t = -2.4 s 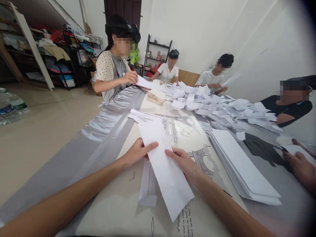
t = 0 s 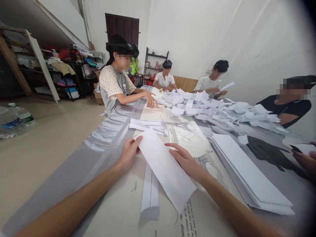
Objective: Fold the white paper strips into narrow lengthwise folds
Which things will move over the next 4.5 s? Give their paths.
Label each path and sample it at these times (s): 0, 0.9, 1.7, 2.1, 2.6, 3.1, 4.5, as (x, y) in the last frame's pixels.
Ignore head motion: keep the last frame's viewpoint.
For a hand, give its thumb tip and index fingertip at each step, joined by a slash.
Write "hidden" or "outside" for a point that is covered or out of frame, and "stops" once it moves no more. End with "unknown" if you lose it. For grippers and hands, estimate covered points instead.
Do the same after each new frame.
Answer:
white paper strip: (164, 166) (163, 165) (162, 173) (162, 175) (156, 161) (151, 148) (151, 155)
left hand: (144, 137)/(143, 143) (158, 153)/(156, 158) (154, 146)/(154, 149) (142, 134)/(143, 137) (140, 134)/(141, 132) (135, 130)/(134, 127) (136, 131)/(135, 130)
right hand: (170, 149)/(164, 146) (168, 154)/(162, 150) (166, 163)/(161, 170) (165, 166)/(163, 174) (167, 164)/(160, 161) (170, 159)/(164, 152) (171, 182)/(157, 163)

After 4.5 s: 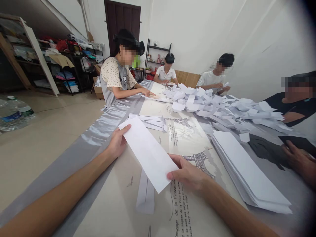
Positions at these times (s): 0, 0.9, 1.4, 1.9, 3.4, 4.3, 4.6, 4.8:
white paper strip: (148, 151) (148, 148) (144, 147) (143, 146) (140, 134) (147, 140) stops
left hand: (133, 126)/(132, 125) (147, 142)/(150, 137) (152, 154)/(152, 149) (154, 155)/(154, 149) (146, 136)/(144, 138) (152, 140)/(147, 135) stops
right hand: (167, 178)/(154, 159) (166, 161)/(162, 141) (162, 165)/(157, 150) (160, 162)/(156, 152) (166, 154)/(164, 158) (160, 165)/(158, 166) (160, 167)/(157, 167) (160, 166)/(154, 166)

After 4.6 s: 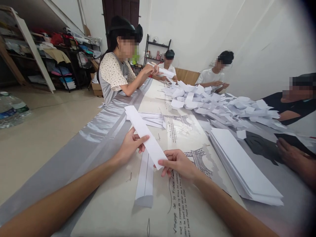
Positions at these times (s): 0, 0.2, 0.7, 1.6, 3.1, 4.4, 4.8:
white paper strip: (146, 136) (146, 137) (146, 137) (143, 133) (152, 138) (158, 155) (158, 162)
left hand: (151, 136)/(146, 132) (151, 137)/(146, 132) (152, 137)/(146, 132) (153, 141)/(150, 145) (158, 151)/(150, 163) (160, 154)/(144, 162) (156, 144)/(147, 156)
right hand: (158, 163)/(155, 163) (159, 162)/(153, 162) (159, 162)/(154, 163) (161, 154)/(163, 170) (161, 157)/(169, 170) stops

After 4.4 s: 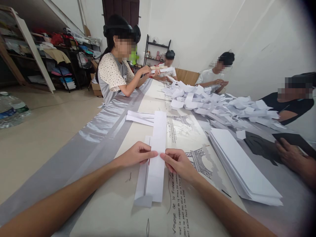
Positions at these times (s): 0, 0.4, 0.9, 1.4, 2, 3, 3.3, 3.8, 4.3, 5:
white paper strip: (157, 155) (157, 162) (159, 160) (160, 167) (166, 174) (174, 181) (177, 186) (179, 189) (174, 183) (172, 181)
left hand: (159, 154)/(144, 163) (155, 144)/(147, 157) (156, 144)/(148, 156) (157, 145)/(149, 156) (148, 134)/(138, 143) (155, 146)/(152, 154) (154, 152)/(156, 157) (155, 157)/(152, 163) (152, 155)/(145, 161) (151, 156)/(145, 160)
right hand: (160, 155)/(170, 167) (160, 157)/(170, 168) (162, 152)/(170, 165) (159, 156)/(161, 167) (161, 163)/(170, 174) (159, 160)/(175, 168) (159, 162)/(173, 171) (158, 164)/(176, 168) stops

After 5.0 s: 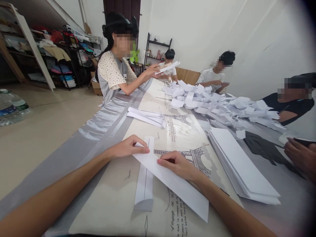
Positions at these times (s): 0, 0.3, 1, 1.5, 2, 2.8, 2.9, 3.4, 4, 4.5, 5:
white paper strip: (171, 178) (171, 180) (172, 181) (171, 181) (170, 179) (157, 157) (153, 154) (154, 145) (154, 151) (152, 152) (145, 161)
left hand: (150, 154)/(144, 158) (150, 157)/(144, 162) (153, 157)/(151, 162) (153, 158)/(150, 162) (152, 154)/(150, 158) (137, 128)/(134, 133) (134, 126)/(131, 130) (132, 136)/(129, 141) (134, 147)/(132, 151) (134, 149)/(131, 152) (141, 155)/(140, 158)
right hand: (158, 161)/(173, 167) (158, 163)/(174, 167) (157, 163)/(174, 167) (156, 163)/(173, 167) (155, 159)/(166, 170) (160, 153)/(165, 164) (162, 153)/(167, 163) (176, 142)/(176, 149) (177, 142)/(177, 148) (173, 144)/(175, 149) (170, 146)/(170, 152)

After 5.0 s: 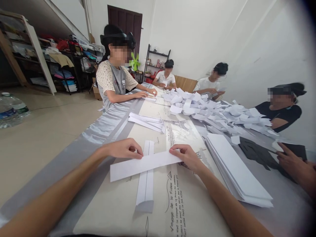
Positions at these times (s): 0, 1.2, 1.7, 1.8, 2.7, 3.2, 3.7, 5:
white paper strip: (147, 164) (152, 163) (167, 155) (168, 153) (138, 176) (164, 150) (157, 143) (141, 148)
left hand: (143, 158)/(141, 161) (146, 158)/(139, 164) (141, 154)/(135, 158) (140, 149)/(133, 154) (156, 164)/(150, 169) (144, 147)/(137, 152) (132, 131)/(127, 137) (154, 155)/(152, 161)
right hand: (170, 150)/(170, 155) (176, 150)/(175, 154) (189, 146)/(188, 150) (189, 146)/(189, 149) (163, 160)/(160, 164) (188, 143)/(186, 146) (185, 144)/(184, 148) (165, 159)/(159, 160)

